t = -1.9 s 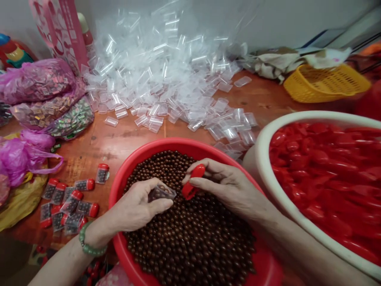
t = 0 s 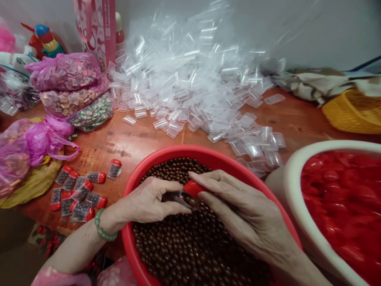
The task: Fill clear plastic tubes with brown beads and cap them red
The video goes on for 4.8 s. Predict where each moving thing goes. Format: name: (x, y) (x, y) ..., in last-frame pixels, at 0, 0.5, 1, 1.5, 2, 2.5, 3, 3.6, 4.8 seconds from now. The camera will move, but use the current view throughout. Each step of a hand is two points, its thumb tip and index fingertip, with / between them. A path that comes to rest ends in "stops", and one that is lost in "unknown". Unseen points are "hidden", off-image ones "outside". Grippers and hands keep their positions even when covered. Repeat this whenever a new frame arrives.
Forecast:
clear plastic tube: (179, 199) (176, 192) (176, 191) (172, 191) (166, 189) (169, 193) (169, 214) hidden hidden
red plastic cap: (193, 189) (205, 198) (204, 193) (178, 184) (173, 180) (172, 183) (172, 204) hidden hidden
left hand: (192, 210)/(196, 207) (188, 204)/(193, 198) (187, 201)/(191, 196) (192, 204)/(200, 198) (188, 197)/(191, 195) (187, 200)/(189, 200) (199, 228)/(200, 216) (93, 189)/(91, 175) (177, 225)/(189, 218)
right hand: (201, 192)/(185, 174) (216, 203)/(195, 186) (220, 206)/(193, 188) (187, 190)/(174, 178) (165, 204)/(170, 167) (163, 202)/(168, 171) (164, 228)/(161, 200) (165, 182)/(168, 163) (185, 228)/(173, 200)

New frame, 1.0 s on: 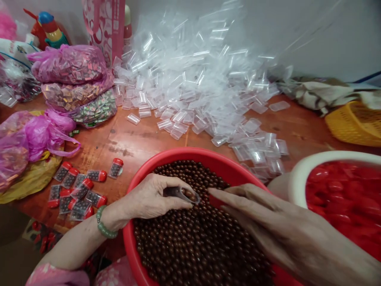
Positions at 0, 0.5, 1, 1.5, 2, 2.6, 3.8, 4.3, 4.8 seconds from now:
clear plastic tube: (182, 194) (179, 193) (174, 192) (176, 196) (176, 218) hidden hidden hidden hidden
red plastic cap: (215, 199) (188, 187) (182, 182) (181, 186) (178, 208) hidden hidden hidden hidden
red basin of brown beads: (205, 230) (205, 230) (205, 230) (205, 230) (205, 230) (205, 230) (205, 230) (205, 214) (211, 213)
left hand: (195, 205)/(199, 200) (201, 209)/(209, 203) (200, 203)/(199, 199) (198, 205)/(197, 204) (209, 234)/(207, 220) (94, 187)/(92, 172) (181, 228)/(193, 221) (222, 148)/(213, 152) (224, 140)/(208, 149)
right hand: (232, 213)/(203, 193) (196, 193)/(184, 181) (170, 207)/(179, 169) (168, 204)/(177, 173) (169, 232)/(167, 202) (168, 184)/(172, 164) (189, 231)/(177, 202) (264, 152)/(267, 140) unknown

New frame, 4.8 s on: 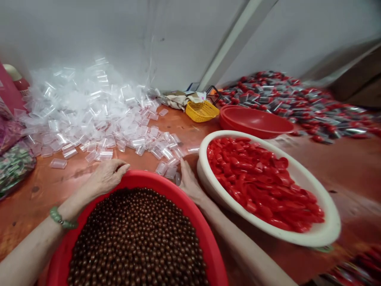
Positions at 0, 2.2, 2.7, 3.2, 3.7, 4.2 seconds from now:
bunch of clear plastic tubes: (168, 153) hidden (132, 134) (119, 217) (122, 225) (122, 225)
bunch of clear plastic tubes: hidden (147, 164) (147, 164) (147, 164) (147, 164) (135, 162)

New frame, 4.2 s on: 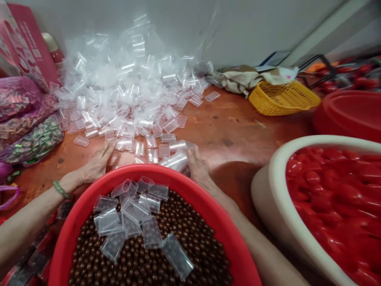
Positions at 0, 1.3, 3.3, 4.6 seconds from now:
bunch of clear plastic tubes: (134, 216) (134, 216) (134, 216) (142, 217)
bunch of clear plastic tubes: (158, 153) (123, 113) (145, 193) (152, 191)
red plastic cap: hidden (131, 122) hidden (189, 272)
left hand: (116, 175)/(115, 144) (135, 140)/(127, 106) (128, 146)/(128, 139) (134, 249)/(145, 195)

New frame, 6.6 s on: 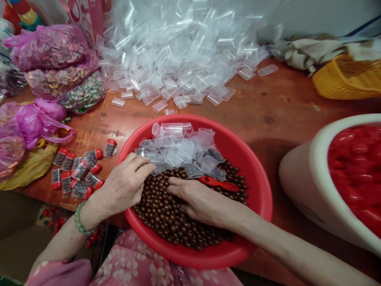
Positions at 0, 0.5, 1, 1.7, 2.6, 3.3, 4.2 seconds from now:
clear plastic tube: (178, 190) (177, 194) (175, 203) (164, 190) (168, 199) (172, 194) (173, 194)
red plastic cap: (218, 184) (218, 184) (218, 182) (217, 181) (204, 209) (208, 194) (182, 183)
left hand: (142, 176)/(157, 169) (175, 201)/(177, 172) (182, 209)/(190, 198) (173, 194)/(175, 191) (195, 210)/(189, 200) (177, 189)/(191, 187) (191, 202)/(192, 205)
right hand: (184, 199)/(173, 204) (174, 208)/(163, 194) (187, 211)/(181, 206) (223, 187)/(221, 191) (210, 207)/(216, 194) (206, 198)/(204, 186) (185, 186)/(181, 182)

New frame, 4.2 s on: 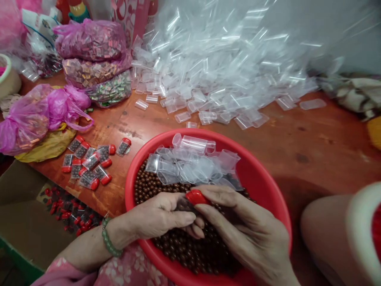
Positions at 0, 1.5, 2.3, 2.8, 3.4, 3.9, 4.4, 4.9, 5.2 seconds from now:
clear plastic tube: (186, 207) (184, 206) (178, 199) (176, 202) (175, 206) (180, 217) (128, 184) (126, 178) (124, 174)
red plastic cap: (197, 198) (190, 193) (189, 193) (184, 197) (183, 201) (185, 208) (134, 175) (133, 172) (132, 171)
clear plastic tube: hidden hidden hidden hidden hidden (229, 196) (229, 196) (227, 184) (225, 183)
left hand: (207, 220)/(202, 223) (199, 221)/(203, 222) (201, 208)/(200, 216) (199, 218)/(197, 221) (197, 215)/(212, 232) (201, 219)/(212, 238) (137, 182)/(142, 176) (166, 139)/(172, 133) (174, 141)/(178, 134)
right hand: (200, 202)/(197, 197) (196, 198)/(200, 196) (197, 199)/(200, 196) (194, 214)/(191, 194) (179, 220)/(184, 194) (178, 237)/(188, 204) unknown

